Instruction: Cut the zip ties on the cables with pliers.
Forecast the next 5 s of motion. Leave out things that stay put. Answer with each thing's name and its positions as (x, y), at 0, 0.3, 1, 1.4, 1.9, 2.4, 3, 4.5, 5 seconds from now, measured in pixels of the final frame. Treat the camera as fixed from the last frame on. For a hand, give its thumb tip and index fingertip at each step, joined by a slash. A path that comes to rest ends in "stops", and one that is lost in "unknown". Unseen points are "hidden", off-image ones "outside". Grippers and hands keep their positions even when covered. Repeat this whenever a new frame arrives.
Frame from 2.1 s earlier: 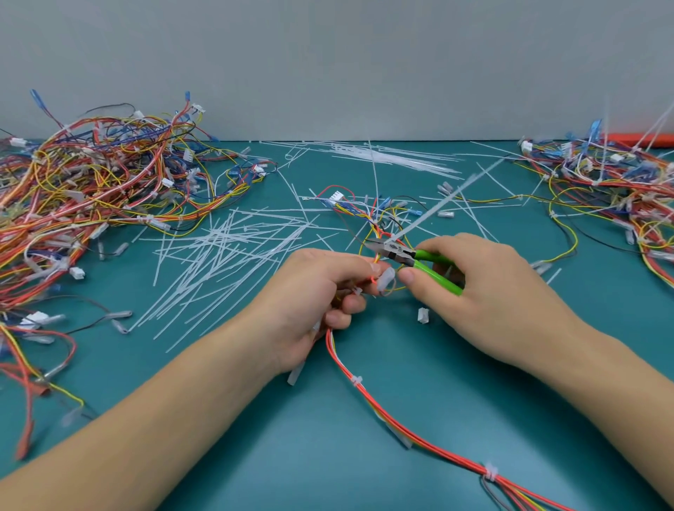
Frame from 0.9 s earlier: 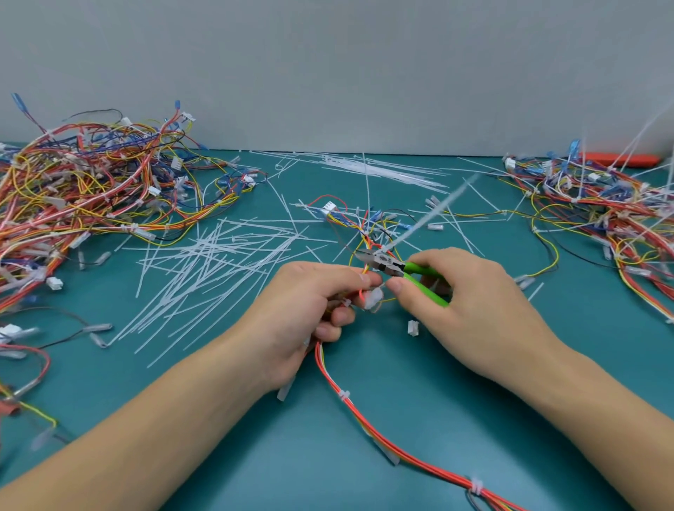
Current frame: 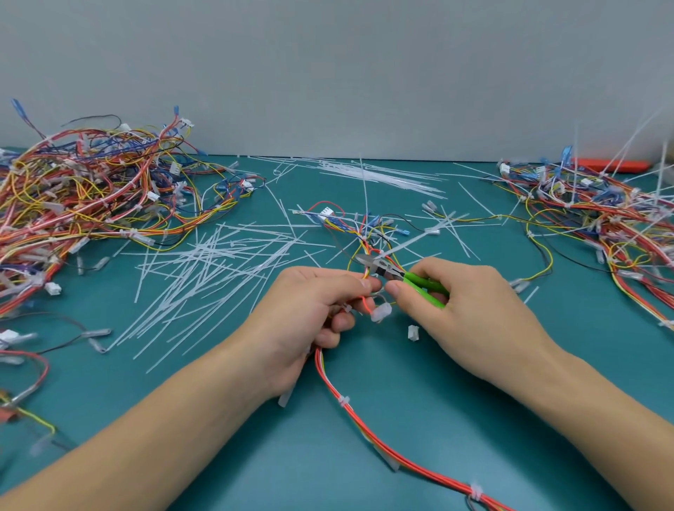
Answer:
green-handled cutting pliers: (404, 276) (403, 272) (405, 275) (407, 271) (406, 274) (430, 250) (424, 257) (442, 250) (440, 245)
red and multicolored cable harness with zip ties: (318, 353) (320, 353) (319, 352) (319, 351) (320, 350) (321, 351) (335, 343) (303, 359) (320, 348)
left hand: (368, 290)/(379, 295) (370, 290)/(379, 294) (369, 289)/(378, 297) (366, 286)/(377, 289) (367, 286)/(377, 291) (367, 281)/(377, 291) (355, 270)/(363, 261) (374, 292)/(376, 303) (383, 284)/(387, 296)
right hand: (395, 284)/(411, 298) (396, 281)/(399, 267) (394, 281)/(412, 299) (398, 279)/(404, 275) (401, 275)/(412, 292) (418, 249)/(435, 283) (406, 263)/(420, 279) (416, 277)/(411, 270) (402, 268)/(403, 262)

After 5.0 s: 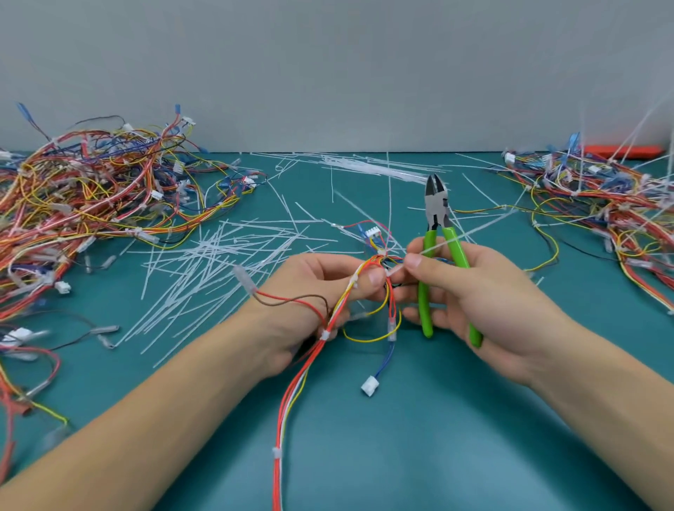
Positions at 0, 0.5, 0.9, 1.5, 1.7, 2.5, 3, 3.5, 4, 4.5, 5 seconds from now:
green-handled cutting pliers: (440, 237) (428, 235) (411, 256) (400, 263) (399, 263) (403, 268) (399, 266) (402, 270) stops
red and multicolored cable harness with zip ties: (321, 341) (323, 322) (314, 316) (317, 322) (325, 326) (317, 329) (319, 328) (321, 331) stops
left hand: (383, 277)/(387, 289) (370, 241)/(370, 254) (346, 230)/(350, 240) (353, 238)/(358, 248) (360, 248)/(368, 256) (362, 260)/(368, 264) stops
right hand: (403, 261)/(403, 255) (410, 229)/(404, 255) (400, 258)/(410, 281) (388, 270)/(398, 287) (389, 271)/(397, 288) (396, 275)/(415, 287) (389, 276)/(400, 280) (393, 275)/(408, 289) (392, 275)/(411, 284) (389, 276)/(397, 273) (391, 277)/(417, 291)

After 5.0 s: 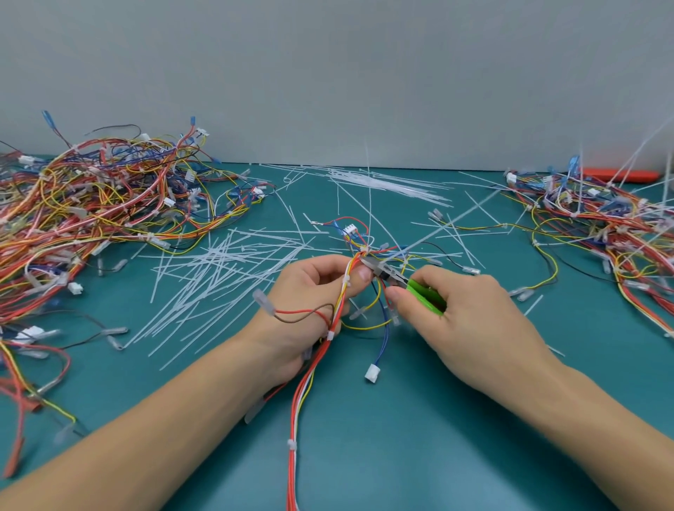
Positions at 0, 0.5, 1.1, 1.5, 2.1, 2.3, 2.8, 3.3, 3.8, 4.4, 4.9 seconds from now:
red and multicolored cable harness with zip ties: (327, 341) (328, 342) (329, 345) (327, 340) (311, 337) (303, 337) (300, 342) stops
left hand: (370, 274)/(373, 281) (370, 275)/(375, 276) (371, 276)/(375, 284) (369, 277)/(376, 278) (370, 280)/(379, 281) (371, 283)/(379, 285) (375, 287)/(385, 294) (374, 286)/(380, 292) (373, 291)/(386, 294) (375, 291)/(381, 294) (366, 294)/(377, 298)
right hand: (395, 290)/(419, 304) (398, 289)/(399, 287) (399, 290)/(416, 307) (394, 290)/(401, 288) (401, 290)/(392, 274) (402, 294)/(394, 267) (401, 295)/(391, 277) (401, 298)/(398, 287) (402, 298)/(389, 281) (398, 298)/(399, 299) (401, 299)/(394, 300)

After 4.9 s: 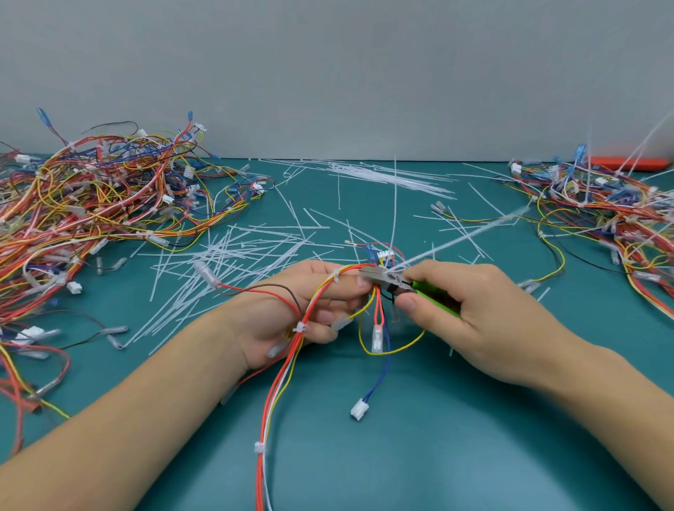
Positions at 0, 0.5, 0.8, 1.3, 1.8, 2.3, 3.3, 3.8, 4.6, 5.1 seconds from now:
green-handled cutting pliers: (413, 288) (414, 276) (416, 277) (416, 277) (410, 275) (416, 278) (415, 273) (415, 272) (417, 277) (412, 279)
red and multicolored cable harness with zip ties: (298, 335) (316, 336) (330, 341) (338, 341) (335, 340) (336, 342) (328, 331) (333, 339) stops
left hand: (367, 289)/(379, 293) (381, 274)/(393, 278) (377, 272)/(379, 278) (374, 259)/(377, 265) (373, 258)/(377, 267) (378, 261)/(382, 266) (363, 251)/(362, 266) (372, 259)/(374, 265) stops
right hand: (403, 294)/(396, 295) (400, 286)/(395, 285) (402, 284)/(390, 279) (400, 281)/(413, 285) (400, 284)/(416, 275) (402, 278)/(413, 304) (402, 277)/(411, 296) (404, 277)/(406, 294) (400, 277)/(417, 306) (403, 296)/(416, 302)

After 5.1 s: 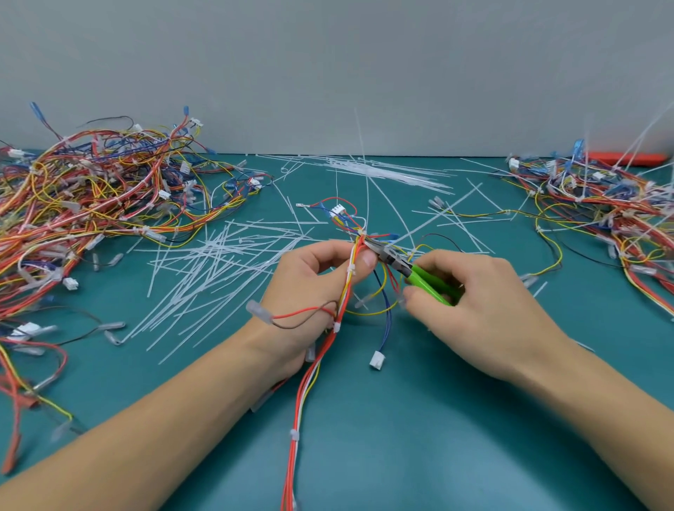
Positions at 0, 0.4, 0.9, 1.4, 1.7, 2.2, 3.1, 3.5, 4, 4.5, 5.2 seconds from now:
green-handled cutting pliers: (411, 273) (408, 271) (398, 264) (395, 262) (397, 262) (414, 265) (406, 272) (406, 271) (403, 275) stops
red and multicolored cable harness with zip ties: (334, 334) (332, 333) (334, 335) (332, 332) (331, 331) (331, 335) (341, 343) (341, 341) (343, 349) stops
left hand: (372, 258)/(377, 261) (374, 255)/(376, 259) (372, 255)/(376, 262) (372, 255)/(375, 262) (371, 255)/(373, 260) (376, 260)/(378, 263) (389, 284)/(382, 270) (386, 285)/(375, 270) (388, 285)/(370, 276) (384, 285)/(370, 273) (388, 283)/(364, 278)
right hand: (402, 290)/(415, 296) (404, 272)/(410, 292) (400, 271)/(424, 302) (399, 269)/(409, 300) (399, 273)/(395, 286) (406, 267)/(418, 289) (400, 274)/(405, 291) (401, 276)/(402, 286) (395, 280)/(407, 295) (393, 280)/(395, 281) (395, 275)/(413, 297)

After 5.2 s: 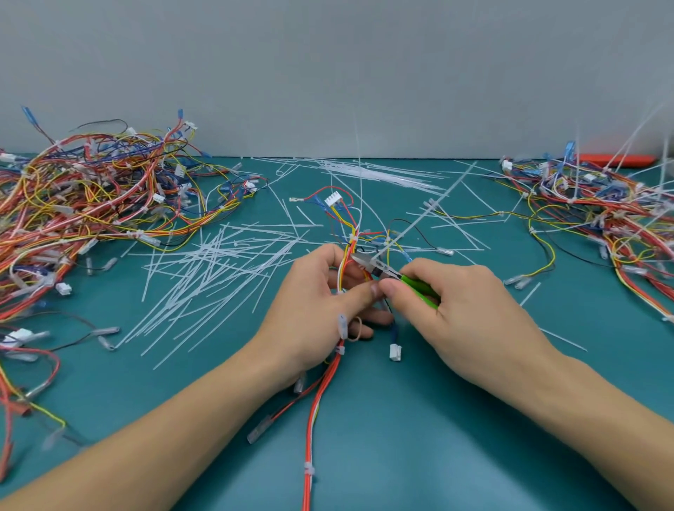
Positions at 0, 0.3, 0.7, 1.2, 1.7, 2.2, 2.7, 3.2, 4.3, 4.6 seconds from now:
red and multicolored cable harness with zip ties: (339, 353) (338, 349) (339, 349) (337, 352) (341, 351) (341, 350) (341, 354) (340, 351) (315, 336) (321, 336)
left hand: (383, 285)/(359, 280) (376, 282)/(359, 275) (388, 283)/(365, 275) (388, 287)/(366, 276) (384, 286)/(365, 276) (383, 285)/(367, 275) (381, 289)/(366, 277) (385, 289)/(373, 277) (361, 278)/(373, 284) (369, 277)/(377, 279)
right hand: (390, 277)/(409, 299) (383, 279)/(412, 301) (388, 279)/(392, 262) (390, 275)/(404, 289) (390, 276)/(391, 261) (390, 280)/(389, 259) (392, 277)/(404, 295) (394, 275)/(401, 290) (395, 275)/(389, 268) (396, 274)/(394, 271)

